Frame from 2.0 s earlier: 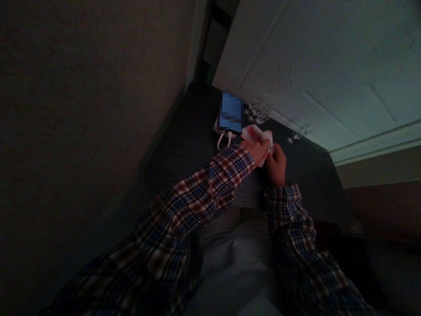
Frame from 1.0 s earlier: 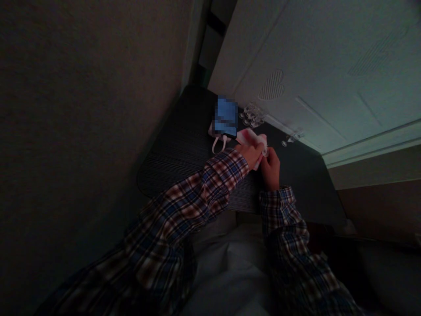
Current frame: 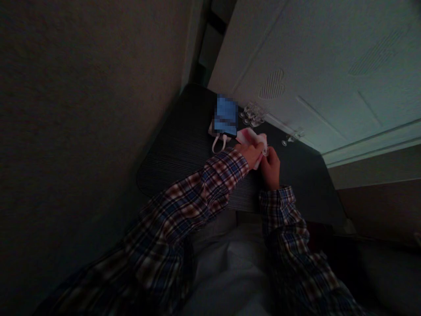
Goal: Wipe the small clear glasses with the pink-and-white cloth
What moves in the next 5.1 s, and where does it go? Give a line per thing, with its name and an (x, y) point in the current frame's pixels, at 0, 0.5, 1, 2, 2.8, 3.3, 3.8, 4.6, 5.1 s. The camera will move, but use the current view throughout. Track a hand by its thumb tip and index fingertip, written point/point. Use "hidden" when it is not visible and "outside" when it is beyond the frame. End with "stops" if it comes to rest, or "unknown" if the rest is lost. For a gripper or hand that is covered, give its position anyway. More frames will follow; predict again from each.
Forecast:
pink-and-white cloth: (253, 138) (253, 137) (253, 139) (253, 139) (253, 140) (258, 145) (259, 147) (267, 153) (277, 161)
small clear stemmed glass: (264, 151) (264, 150) (264, 150) (264, 150) (263, 148) (264, 153) (274, 148) (280, 161) (290, 168)
left hand: (261, 155)/(260, 145) (262, 155)/(262, 140) (261, 154)/(262, 139) (261, 153)/(262, 136) (255, 156)/(252, 149) (249, 159)/(246, 157) (257, 156)/(254, 156) (256, 157)/(249, 163) (272, 162)/(262, 172)
right hand: (262, 152)/(260, 155) (263, 152)/(259, 154) (262, 152)/(259, 154) (262, 151)/(258, 153) (261, 152)/(253, 152) (259, 158)/(252, 158) (264, 158)/(257, 163) (277, 160)/(266, 162) (291, 166)/(277, 164)

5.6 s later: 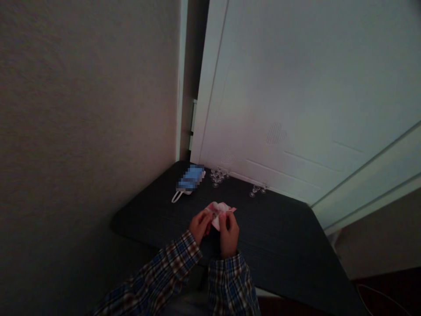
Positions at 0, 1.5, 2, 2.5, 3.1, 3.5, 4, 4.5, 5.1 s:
pink-and-white cloth: (220, 212) (269, 225) (266, 224) (260, 220) (219, 204) (220, 208) (227, 205) (224, 206) (218, 206)
small clear stemmed glass: (214, 215) (250, 189) stops
small clear stemmed glass: (215, 181) (215, 181) (215, 181) (215, 180) (216, 197) (217, 212) (219, 211) (217, 212) (217, 214)
left hand: (215, 213)/(211, 222) (246, 195)/(248, 190) (217, 186)/(211, 182) (217, 184)/(214, 183) (221, 208)/(222, 207) (221, 213)/(219, 213) (221, 213)/(219, 216) (217, 206)/(216, 225) (216, 211)/(219, 221)
right hand: (223, 215)/(219, 219) (281, 234)/(277, 239) (278, 232)/(274, 236) (273, 229)/(267, 232) (221, 210)/(218, 209) (230, 216)/(227, 213) (233, 217)/(232, 211) (231, 216)/(229, 211) (228, 217)/(228, 212)

